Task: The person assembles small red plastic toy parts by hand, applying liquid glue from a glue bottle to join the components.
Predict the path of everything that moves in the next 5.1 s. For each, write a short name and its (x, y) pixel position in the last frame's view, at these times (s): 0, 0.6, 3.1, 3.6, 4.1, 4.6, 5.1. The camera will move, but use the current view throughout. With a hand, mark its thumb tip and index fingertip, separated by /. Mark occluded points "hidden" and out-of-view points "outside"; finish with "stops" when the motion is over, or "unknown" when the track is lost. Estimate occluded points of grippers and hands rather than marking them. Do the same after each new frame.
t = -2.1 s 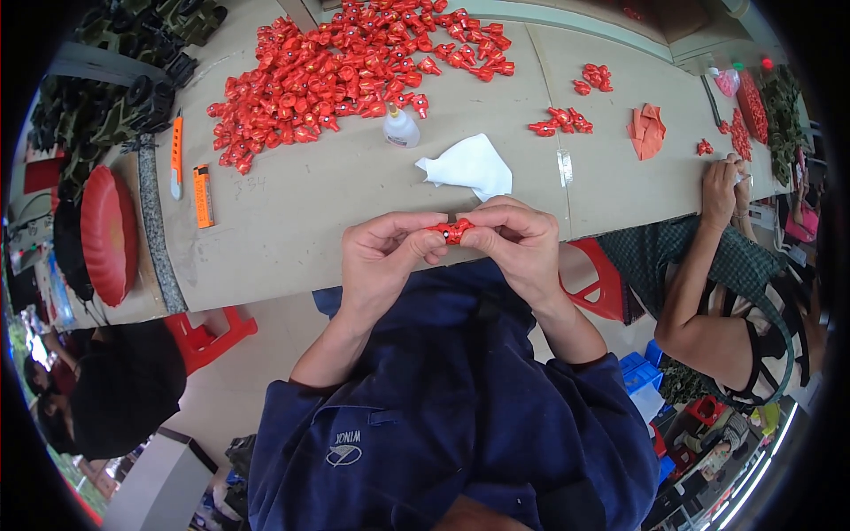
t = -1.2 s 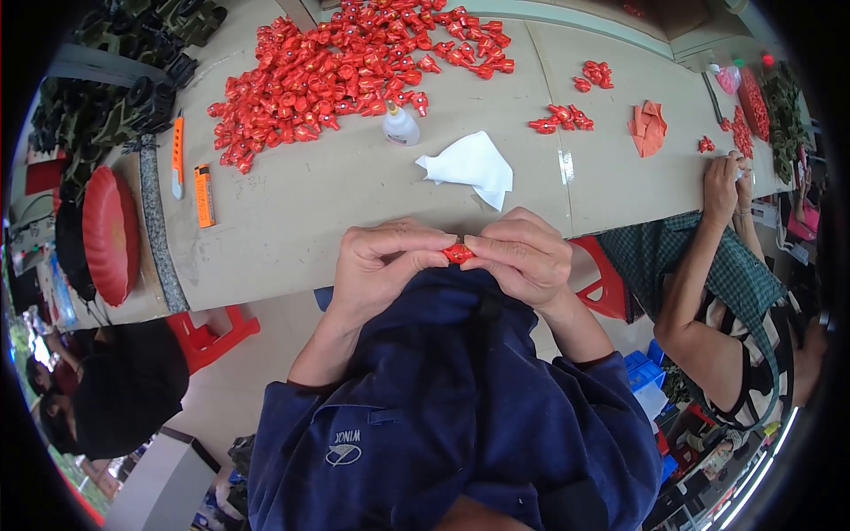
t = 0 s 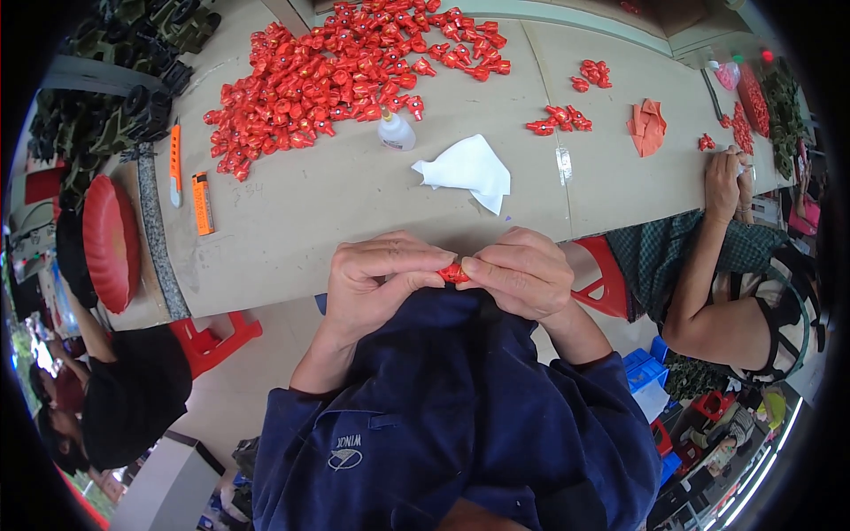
assembled red plastic toy piece: (453, 272) (454, 271) (453, 253) (454, 253) (454, 247) (449, 235) (519, 148)
right hand: (463, 280)/(469, 262) (461, 278)/(469, 259) (470, 266)/(473, 249) (470, 265)/(473, 249) (470, 263)/(474, 244) (473, 250)/(474, 235) (541, 166)/(544, 149)

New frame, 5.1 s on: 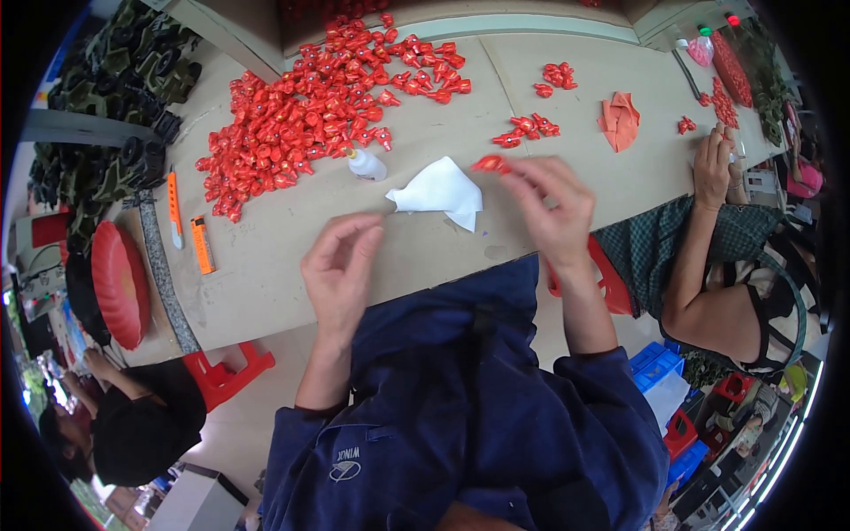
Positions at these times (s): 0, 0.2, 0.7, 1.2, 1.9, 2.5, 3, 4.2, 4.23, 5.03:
white glue bottle with yellow nozzle: (365, 165) (365, 165) (365, 165) (449, 190) (470, 240) (476, 238) (474, 239) (483, 239) stops
assembled red plastic toy piece: (491, 163) (530, 123) (507, 120) stops
red plastic toy part with dark dot: hidden hidden hidden (378, 202) (393, 238) (394, 235) (401, 238) (393, 232) (393, 232) (401, 236)
left hand: (375, 231)/(373, 218) (346, 188)/(340, 175) (335, 136)/(329, 114) (369, 205)/(385, 189) (372, 240)/(386, 220) (378, 238)/(392, 217) (382, 240)/(399, 221) (379, 239)/(388, 214) (379, 238)/(388, 214) (384, 238)/(399, 217)
right hand: (513, 179)/(513, 162) (547, 139)/(548, 123) (386, 181)/(388, 140) (440, 201)/(441, 174) (454, 259)/(463, 213) (465, 251)/(464, 220) (468, 249)/(461, 223) unknown

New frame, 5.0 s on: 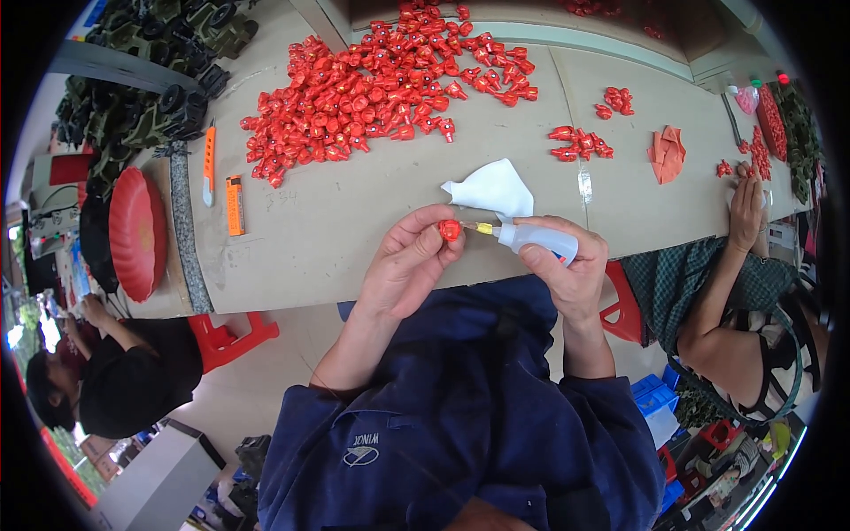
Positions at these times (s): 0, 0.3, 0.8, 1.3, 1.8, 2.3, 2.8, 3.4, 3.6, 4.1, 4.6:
white glue bottle with yellow nozzle: (537, 242) (537, 240) (453, 153) (424, 150) stops
red plastic toy part with dark dot: (449, 230) (450, 229) (428, 232) (416, 235) (419, 240) (445, 240) (462, 248) (463, 248) (464, 245) (468, 244) (472, 251)
small red plastic toy part: hidden hidden hidden hidden hidden (499, 171) (480, 246) (480, 242) (481, 240) (483, 242) (487, 248)
left hand: (432, 229)/(450, 210) (434, 229)/(451, 210) (409, 236)/(417, 219) (399, 235)/(406, 223) (402, 240)/(409, 226) (428, 242)/(435, 227) (452, 253)/(455, 238) (452, 252)/(452, 239) (454, 251)/(452, 236) (456, 248)/(454, 236) (461, 257)/(459, 243)
right hand: (521, 250)/(521, 225) (520, 251)/(523, 224) (451, 170)/(452, 136) (537, 36)/(540, 18) outside (516, 163)/(507, 156) (494, 245)/(487, 234) (488, 248)/(485, 232) (489, 244)/(488, 229) (487, 247)/(484, 234) (490, 253)/(490, 241)

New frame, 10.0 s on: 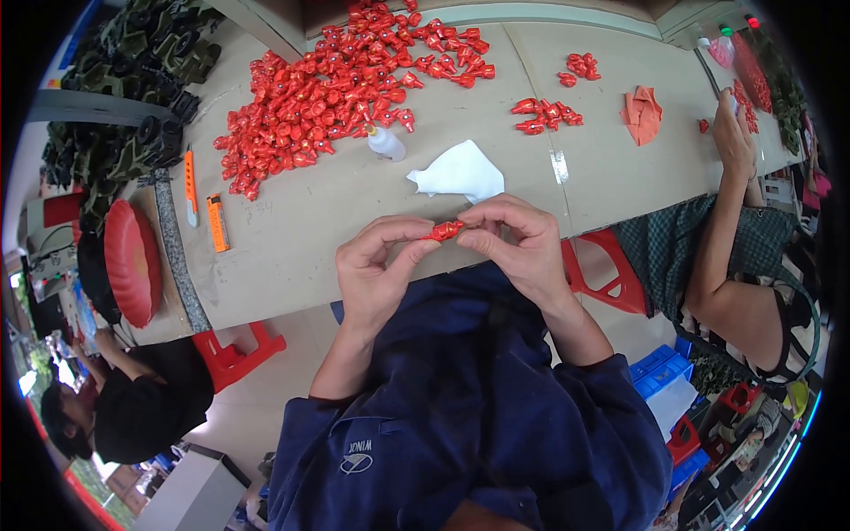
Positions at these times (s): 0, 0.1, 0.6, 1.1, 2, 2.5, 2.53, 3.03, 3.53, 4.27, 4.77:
white glue bottle with yellow nozzle: (384, 142) (384, 142) (384, 142) (384, 142) (497, 206) (493, 218) (493, 218) (490, 216) (491, 221) (498, 215) (501, 210)
red plastic toy part with dark dot: (440, 232) (442, 236) (441, 233) (467, 185) (514, 99) stops
small red plastic toy part: (454, 227) (456, 231) (456, 228) (483, 180) (527, 99) stops
red plastic toy part with dark dot: hidden hidden hidden hidden (393, 214) (407, 219) stops
left hand: (426, 241)/(424, 229) (430, 242)/(427, 226) (430, 237)/(428, 220) (324, 141)/(308, 129) (388, 226)/(391, 196) (388, 220)/(401, 207) (388, 220)/(401, 207) (391, 217)/(407, 205) (386, 213)/(402, 202) (386, 213)/(399, 201) unknown
right hand: (465, 236)/(463, 221) (467, 234)/(463, 220) (469, 229)/(463, 219) (545, 112)/(554, 96) (482, 226)/(483, 182) (485, 228)/(478, 202) (485, 228)/(478, 203) (484, 225)/(476, 204) (484, 231)/(477, 209) (490, 224)/(483, 205) (492, 220)/(488, 201)

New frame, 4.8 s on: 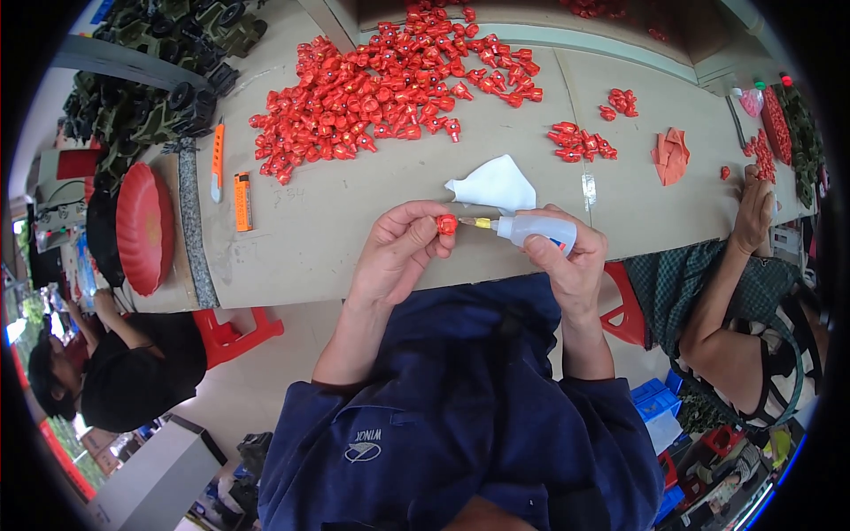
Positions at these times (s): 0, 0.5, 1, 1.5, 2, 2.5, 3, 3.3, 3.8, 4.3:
white glue bottle with yellow nozzle: (535, 232) (535, 231) (544, 221) (442, 150) (430, 151) stops
red plastic toy part with dark dot: (444, 224) (449, 227) (447, 227) (433, 232) (433, 235) (439, 233) (469, 241) (472, 241) (471, 240) (467, 249)
small red plastic toy part: hidden hidden hidden hidden hidden (527, 64) (499, 236) (492, 235) (485, 235) (482, 248)
right hand: (525, 240)/(522, 221) (526, 239)/(522, 220) (531, 232)/(530, 204) (442, 168)/(445, 137) (540, 4)/outside (529, 66)/(524, 57) (507, 229)/(497, 218) (505, 231)/(496, 222) (492, 242)/(487, 226) (481, 258)/(483, 240)

